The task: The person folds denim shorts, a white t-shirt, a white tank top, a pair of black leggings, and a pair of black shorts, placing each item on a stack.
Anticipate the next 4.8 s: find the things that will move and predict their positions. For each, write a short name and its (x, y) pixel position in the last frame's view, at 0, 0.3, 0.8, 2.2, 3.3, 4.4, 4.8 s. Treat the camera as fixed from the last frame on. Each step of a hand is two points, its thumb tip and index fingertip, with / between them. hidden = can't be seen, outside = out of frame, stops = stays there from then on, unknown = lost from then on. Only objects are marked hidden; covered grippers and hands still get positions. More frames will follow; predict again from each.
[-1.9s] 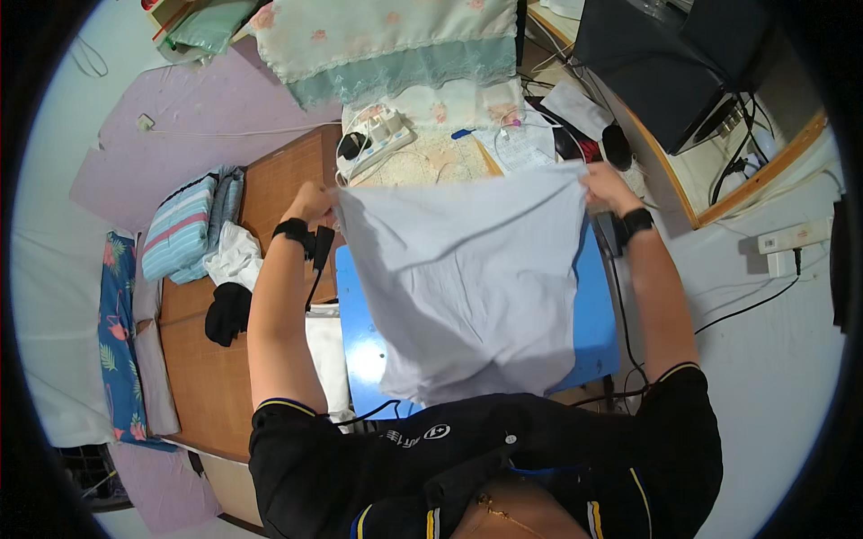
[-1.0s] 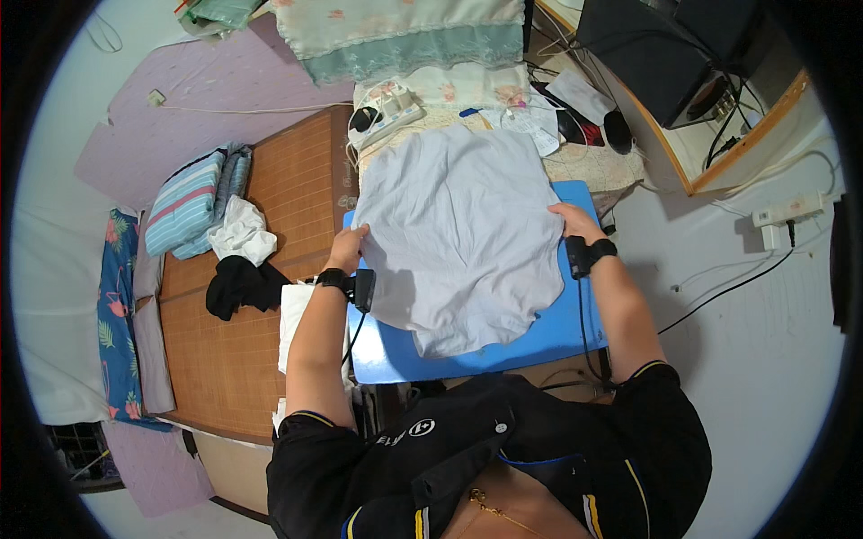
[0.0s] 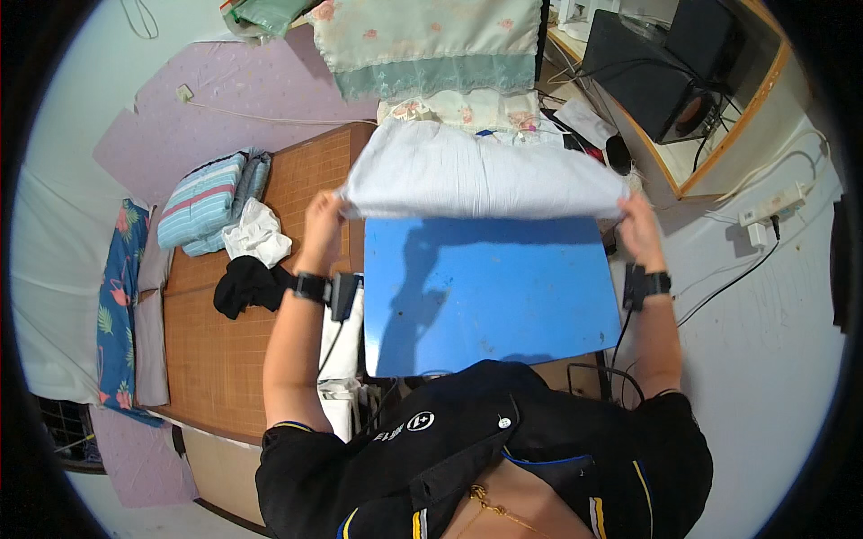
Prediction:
light gray drawstring shorts: (479, 175) (476, 258) (478, 264) (425, 268) (426, 277) (440, 244) (507, 223)
left hand: (343, 200)/(342, 200) (382, 297)/(381, 301) (379, 304)/(370, 301) (371, 333)/(371, 337) (386, 323)/(375, 327) (359, 169)/(360, 164) (417, 188)/(421, 190)
right hand: (621, 202)/(614, 189) (572, 292)/(570, 289) (573, 301)/(579, 301) (400, 322)/(395, 307) (484, 326)/(476, 298) (521, 193)/(522, 207) (520, 285)/(510, 280)

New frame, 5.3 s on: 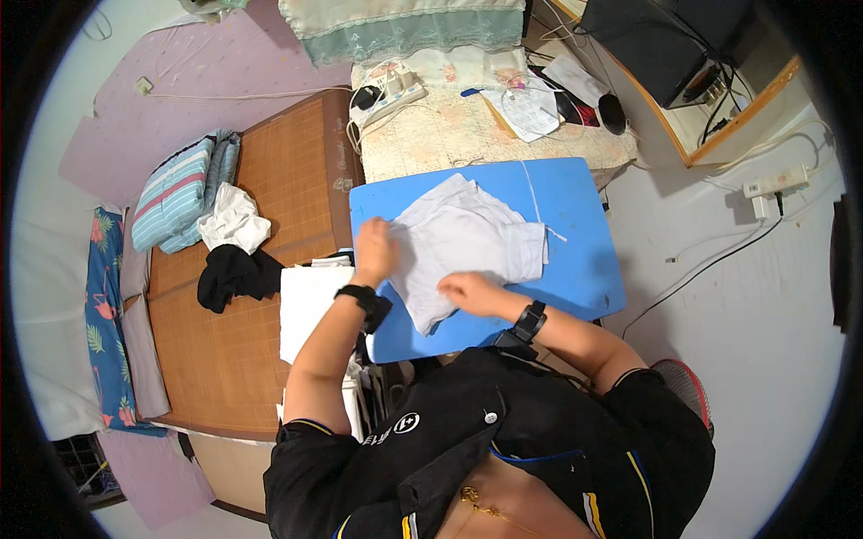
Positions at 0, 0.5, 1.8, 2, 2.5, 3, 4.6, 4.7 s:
light gray drawstring shorts: (458, 245) (454, 247) (450, 256) (448, 255) (452, 262) (439, 262) (334, 297) (326, 300)
right hand: (448, 296)/(440, 284) (517, 252)/(518, 230) (549, 188)/(542, 188) (608, 191)/(602, 189) (496, 215)/(492, 206) (478, 311)/(488, 306) (360, 249)/(361, 245) (350, 252)/(351, 248)

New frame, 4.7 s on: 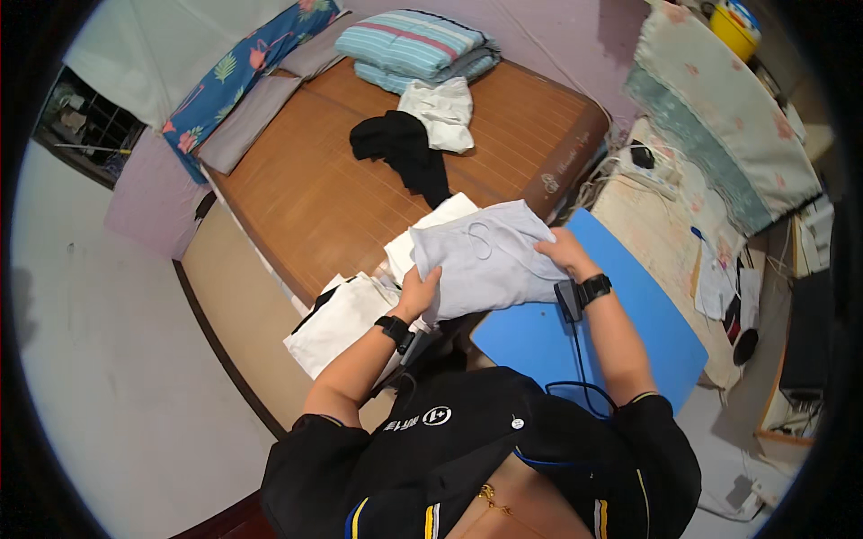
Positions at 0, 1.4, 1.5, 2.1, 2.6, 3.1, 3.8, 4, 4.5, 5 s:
light gray drawstring shorts: (483, 257) (444, 250) stops
long black leggings: (421, 164) (417, 168) (422, 167) (420, 166) (392, 139) (593, 163) (576, 352) (582, 356) (572, 339) (566, 336)
left hand: (439, 270)/(439, 263) (423, 256)/(417, 246) (415, 247)/(410, 238) (383, 252)/(383, 248) (389, 212)/(373, 203) (484, 212)/(476, 195) (558, 301)/(555, 282) (544, 300)/(547, 285) (538, 265)/(535, 266) (543, 259)/(529, 258)
right hand: (540, 248)/(540, 244) (435, 199)/(436, 199) (429, 199)/(429, 198) (417, 180)/(417, 182) (391, 97)/(386, 93) (699, 144)/(709, 116) (634, 414)/(641, 408) (650, 415)/(654, 413) (669, 409)/(656, 422) (656, 408)/(662, 426)

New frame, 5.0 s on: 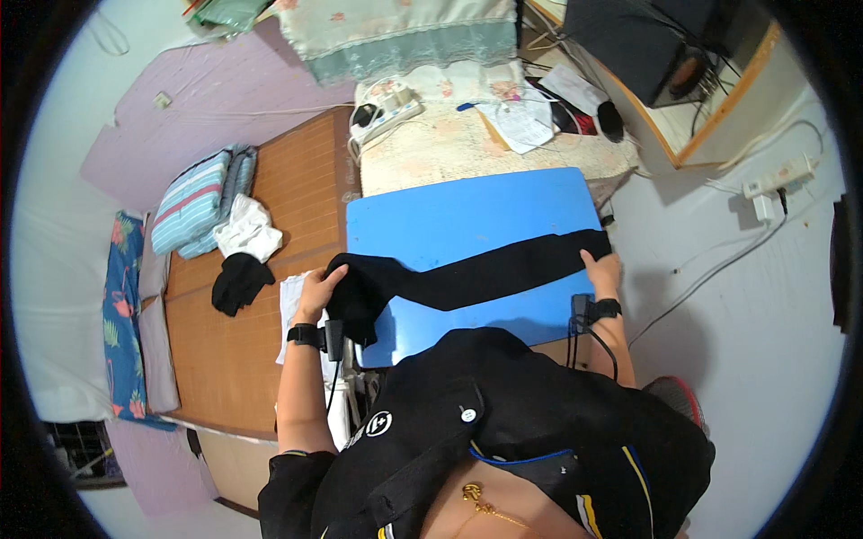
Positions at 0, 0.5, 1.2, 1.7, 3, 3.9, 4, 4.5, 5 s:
long black leggings: (452, 286) (443, 272) (458, 241) (462, 242) (438, 252) (440, 253) (438, 252) (429, 262) (409, 271)
left hand: (343, 269)/(342, 276) (331, 257)/(333, 250) (388, 298)/(390, 289) (431, 306)/(434, 282) unknown
right hand: (583, 252)/(611, 255) (591, 213)/(600, 222) (638, 241)/(628, 248) (618, 247)/(614, 258) (553, 236)/(574, 226) (567, 236)/(574, 245) (570, 238)/(577, 245) (533, 192)/(535, 183) (403, 246)/(405, 233)

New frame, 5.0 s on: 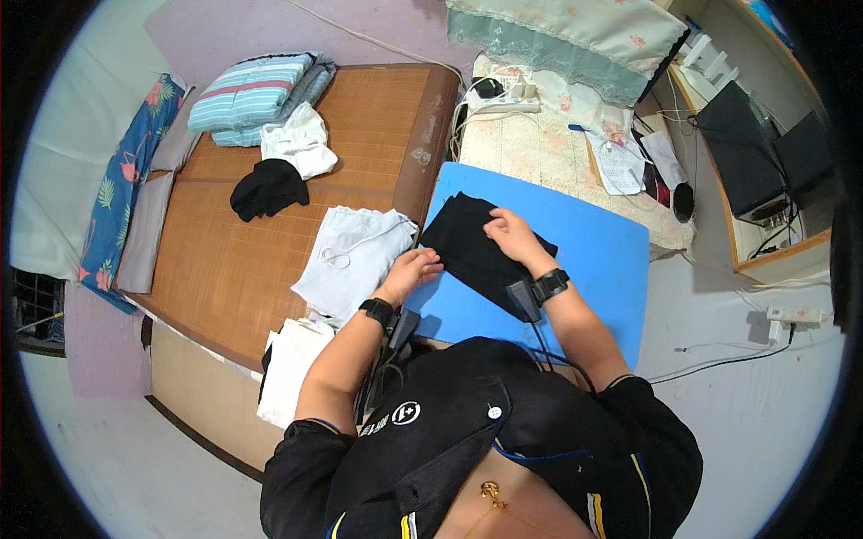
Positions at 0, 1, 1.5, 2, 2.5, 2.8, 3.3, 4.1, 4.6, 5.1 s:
long black leggings: (483, 253) (492, 248) (511, 276) (510, 276) (505, 277) (506, 278) (508, 275) (390, 256) (346, 266) (348, 266)
left hand: (432, 253)/(435, 251) (448, 217)/(440, 212) (466, 293)/(455, 295) (487, 269)/(485, 265) (461, 265)/(454, 279) (466, 262)/(468, 274) (455, 270)/(437, 279) (354, 287)/(351, 280) (346, 309)/(327, 295) (360, 316)/(343, 299)
right hand: (489, 228)/(493, 216) (538, 283)/(547, 279) (560, 281)/(569, 269) (550, 286)/(553, 284) (547, 274)/(556, 264) (554, 250)/(561, 246) (555, 247)/(566, 248) (421, 215)/(420, 214) (381, 252)/(374, 234) (388, 285)/(390, 276)

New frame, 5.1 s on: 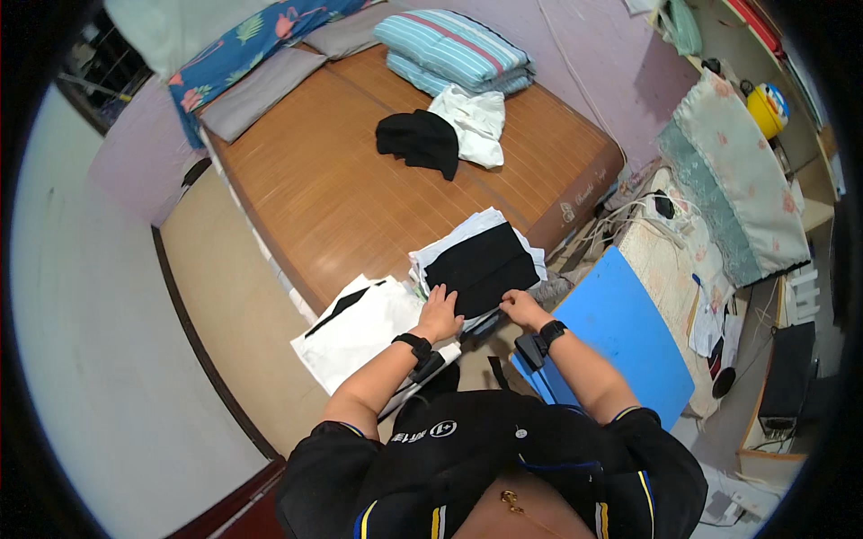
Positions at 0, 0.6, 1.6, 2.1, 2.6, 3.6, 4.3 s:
black shorts with white logo: (419, 141) (419, 141) (419, 141) (419, 141) (419, 141) (263, 238) (281, 314)
left hand: (461, 318)/(452, 292) (386, 393)/(371, 367) (242, 300)/(246, 289) (267, 218)/(273, 215) (268, 207)/(270, 210) (267, 202)/(273, 205) (225, 249)/(226, 269)
right hand: (498, 306)/(501, 299) (442, 384)/(441, 380) (321, 281)/(324, 283) (360, 180)/(365, 183) (397, 165)/(409, 161) (260, 191)/(266, 183) (192, 325)/(208, 316)

